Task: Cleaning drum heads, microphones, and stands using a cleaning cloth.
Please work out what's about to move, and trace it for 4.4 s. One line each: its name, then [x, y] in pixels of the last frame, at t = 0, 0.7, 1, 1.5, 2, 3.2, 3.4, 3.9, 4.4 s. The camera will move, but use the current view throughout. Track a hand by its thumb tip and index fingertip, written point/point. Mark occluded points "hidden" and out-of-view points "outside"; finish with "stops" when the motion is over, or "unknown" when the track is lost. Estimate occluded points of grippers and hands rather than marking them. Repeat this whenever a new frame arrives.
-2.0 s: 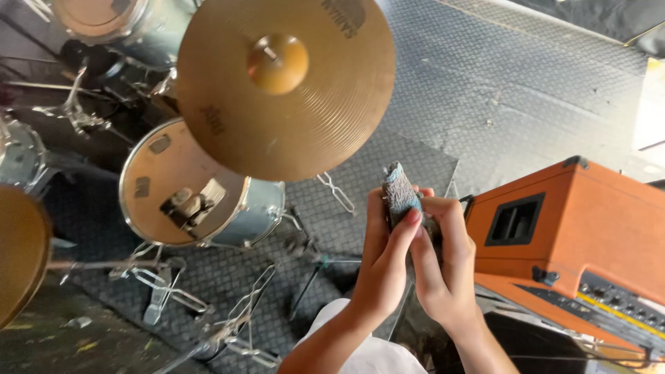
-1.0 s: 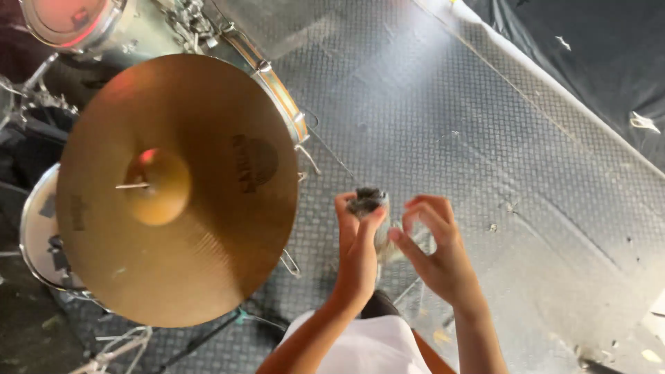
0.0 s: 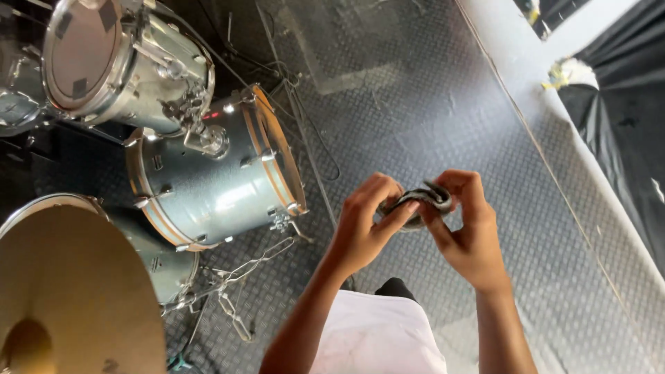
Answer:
grey-blue cleaning cloth: [418, 203] [421, 65] [420, 25] outside outside outside outside outside outside
left hand: [415, 206]/[396, 204] [409, 73]/[410, 61] [411, 18]/[406, 20] outside outside outside outside outside outside
right hand: [424, 203]/[439, 182] [420, 71]/[428, 66] [422, 16]/[425, 10] outside outside outside outside outside outside

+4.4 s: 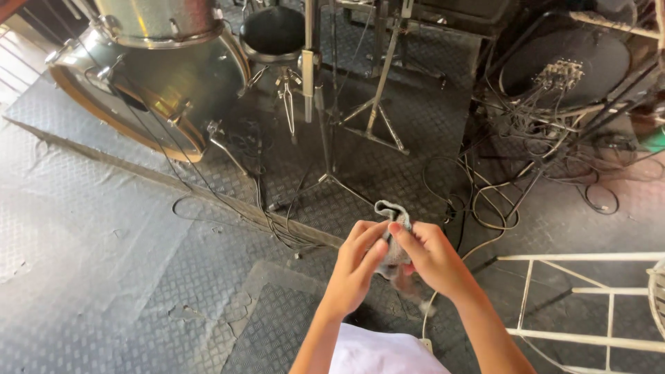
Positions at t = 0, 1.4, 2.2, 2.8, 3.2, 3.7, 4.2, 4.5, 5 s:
grey-blue cleaning cloth: [395, 239] [577, 63] outside outside outside outside outside outside outside
left hand: [387, 244]/[393, 227] [581, 85]/[580, 61] outside outside outside outside outside outside outside
right hand: [394, 229]/[400, 257] [581, 75]/[584, 83] outside outside outside outside outside outside outside

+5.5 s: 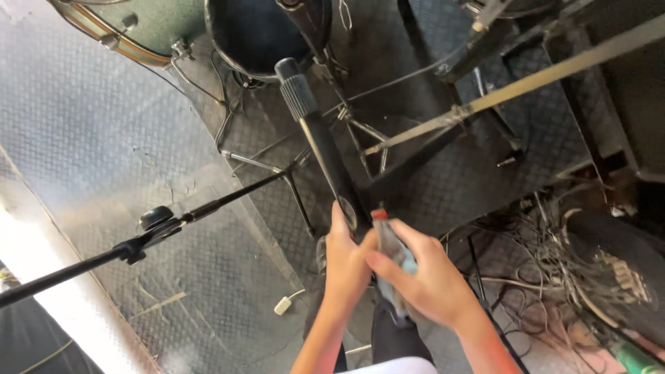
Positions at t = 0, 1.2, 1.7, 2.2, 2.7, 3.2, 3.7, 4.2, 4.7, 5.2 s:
grey-blue cleaning cloth: [393, 260] [363, 338] [388, 335] [457, 355] outside outside outside outside outside outside
black X-frame keyboard stand: [455, 116] [434, 180] [452, 183] [459, 164] [456, 197] [439, 272] [382, 314] outside outside outside
left hand: [381, 226]/[367, 204] [363, 304]/[363, 246] [384, 300]/[381, 243] [441, 315]/[419, 247] [414, 351]/[403, 287] outside/[373, 364] outside outside outside outside
right hand: [370, 256]/[374, 224] [350, 354]/[360, 294] [372, 352]/[383, 293] [432, 371]/[434, 297] outside/[419, 333] outside outside outside outside outside

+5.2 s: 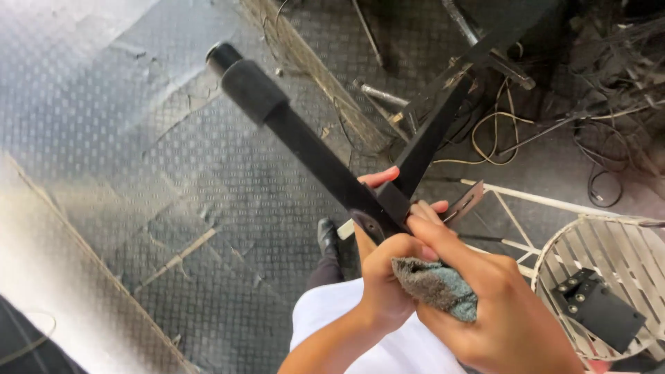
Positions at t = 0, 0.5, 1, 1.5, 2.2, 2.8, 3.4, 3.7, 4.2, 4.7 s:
grey-blue cleaning cloth: [436, 288] [407, 369] outside outside outside outside outside outside outside [64, 210]
black X-frame keyboard stand: [462, 71] [416, 117] [285, 202] [131, 271] [85, 149] [112, 87] [88, 130] [100, 138] [98, 147] [98, 147]
left hand: [417, 247]/[399, 169] [375, 335]/[353, 259] outside/[122, 351] outside outside outside outside outside outside [54, 203]/[106, 197]
right hand: [420, 306]/[418, 209] outside/[376, 302] outside outside outside outside outside outside outside [45, 215]/[38, 172]

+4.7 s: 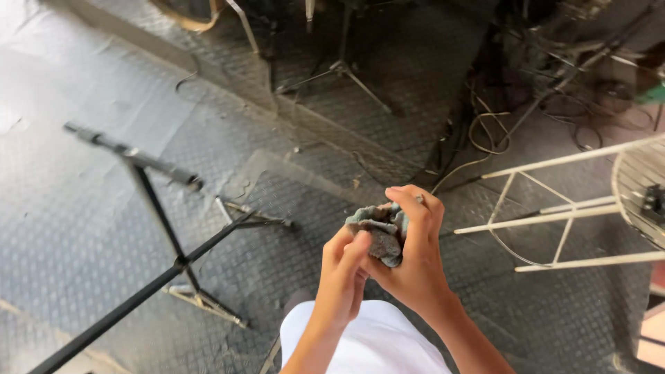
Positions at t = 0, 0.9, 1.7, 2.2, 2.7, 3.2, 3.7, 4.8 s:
grey-blue cleaning cloth: [378, 233] outside outside outside outside outside outside outside
left hand: [362, 234]/[383, 220] outside outside outside outside outside outside outside
right hand: [356, 247]/[393, 194] outside outside outside outside outside outside outside

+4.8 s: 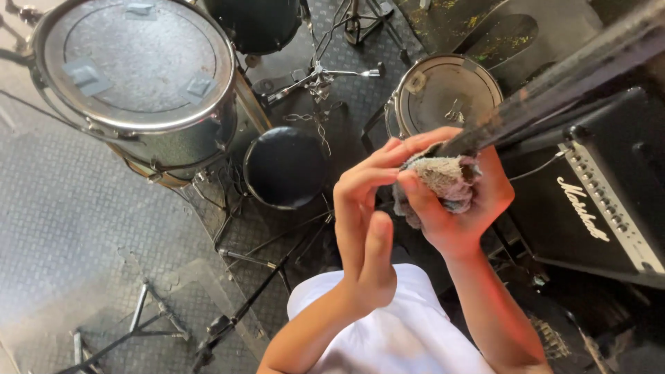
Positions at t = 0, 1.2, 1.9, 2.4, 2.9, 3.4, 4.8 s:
grey-blue cleaning cloth: [439, 185] [392, 227] [419, 232] [402, 185] [426, 167] [433, 176] [370, 193]
left hand: [382, 214]/[391, 172] [358, 262]/[362, 207] [363, 211]/[361, 200] [435, 229]/[377, 212] [427, 209]/[394, 196] [455, 204]/[401, 204] [365, 248]/[335, 249]
right hand: [406, 168]/[428, 146] [382, 237]/[394, 212] [426, 207]/[419, 181] [407, 160]/[387, 155] [428, 175]/[414, 158] [436, 178]/[408, 168] [379, 191]/[350, 181]

